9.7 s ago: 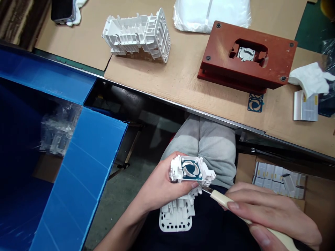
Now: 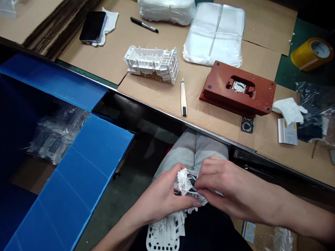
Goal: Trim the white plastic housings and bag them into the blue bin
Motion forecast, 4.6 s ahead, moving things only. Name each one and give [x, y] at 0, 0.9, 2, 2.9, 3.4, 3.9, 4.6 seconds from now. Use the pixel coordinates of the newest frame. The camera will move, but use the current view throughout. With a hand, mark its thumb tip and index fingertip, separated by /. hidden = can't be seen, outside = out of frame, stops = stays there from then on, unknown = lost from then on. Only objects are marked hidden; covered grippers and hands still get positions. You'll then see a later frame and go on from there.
white plastic housing: [177, 206] [171, 208] [171, 210] [173, 209] stops
dark teal square gasket: [193, 183] [186, 184] [188, 182] [185, 192] [182, 193] [185, 186] [186, 180]
left hand: [204, 203]/[189, 185] [195, 203]/[183, 188] [190, 198]/[183, 188] [191, 207]/[182, 193] [190, 206]/[179, 193] [191, 196]/[183, 187] [192, 191]/[183, 186]
right hand: [201, 196]/[201, 203] [194, 197]/[193, 208] [195, 201]/[186, 197] [193, 196]/[188, 204] [201, 196]/[188, 193] [200, 195]/[191, 198] [202, 188]/[193, 194]

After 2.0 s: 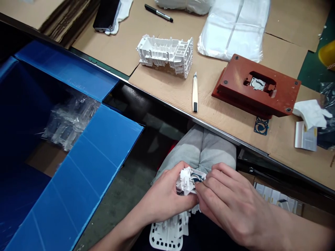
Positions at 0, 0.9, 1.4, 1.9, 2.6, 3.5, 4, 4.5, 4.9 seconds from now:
white plastic housing: [179, 204] [181, 204] [183, 203] [182, 202] [182, 205] [183, 207] [185, 207] [187, 204] [187, 208]
dark teal square gasket: [197, 179] [195, 188] [190, 189] [194, 183] [195, 177] [197, 184] [197, 183] [198, 177] [198, 186]
left hand: [198, 195]/[192, 184] [201, 204]/[190, 189] [198, 202]/[188, 188] [200, 193]/[191, 183] [201, 188]/[191, 182] [201, 195]/[192, 186] [204, 195]/[195, 187] [202, 190]/[194, 184] [205, 201]/[196, 190]
right hand: [205, 198]/[195, 194] [204, 193]/[200, 201] [213, 194]/[200, 190] [210, 192]/[201, 195] [212, 186]/[203, 192] [210, 195]/[201, 192] [206, 193]/[209, 202] [218, 195]/[206, 197] [212, 193]/[214, 204]

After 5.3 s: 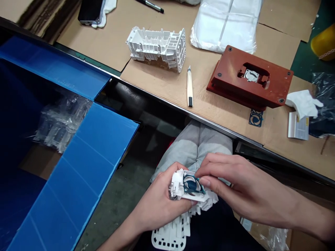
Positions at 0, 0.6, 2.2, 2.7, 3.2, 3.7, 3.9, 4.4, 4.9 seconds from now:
white plastic housing: [183, 203] [187, 205] hidden [198, 203] [203, 203] [206, 211] [205, 211] [195, 199] [195, 198]
dark teal square gasket: [193, 185] [199, 186] [201, 182] [217, 186] [220, 191] [222, 197] [222, 197] [217, 188] [210, 182]
left hand: [201, 199]/[190, 185] [206, 204]/[197, 190] unknown
right hand: [202, 187]/[204, 196] [207, 191]/[217, 199] [206, 197]/[217, 200] [228, 201]/[253, 214] [228, 209]/[258, 218] [224, 215]/[256, 225] [224, 216]/[256, 223] [232, 216]/[223, 184] [216, 197]/[226, 206]

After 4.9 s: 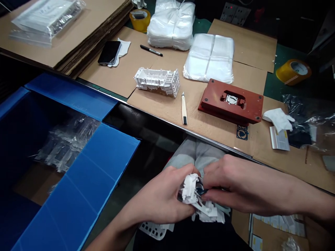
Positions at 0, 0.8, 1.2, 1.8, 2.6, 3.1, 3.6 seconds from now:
white plastic housing: [189, 204] [187, 214] [188, 215] [187, 215] [186, 217] [184, 224] [175, 204]
dark teal square gasket: [201, 189] [200, 196] [200, 195] [201, 197] [203, 198] [200, 203] [237, 144]
left hand: [198, 207]/[196, 193] [197, 213]/[187, 203] [194, 217]/[188, 206] [192, 221]/[188, 207] [191, 224]/[188, 210] [192, 230]/[187, 214] [180, 209]/[181, 196]
right hand: [206, 202]/[215, 209] [207, 206]/[215, 217] [205, 206]/[215, 216] [209, 203]/[217, 214] [215, 204]/[229, 211] [212, 208]/[225, 216] [247, 150]/[261, 160]

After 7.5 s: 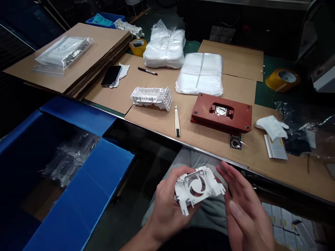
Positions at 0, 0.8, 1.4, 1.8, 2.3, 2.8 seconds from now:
white plastic housing: [197, 188] [192, 211] [189, 211] [187, 210] [186, 209] [187, 206]
left hand: [204, 198]/[196, 176] [200, 215]/[200, 198] [198, 217]/[195, 197] [196, 218]/[192, 196] [194, 216]/[191, 196] [195, 216]/[190, 192]

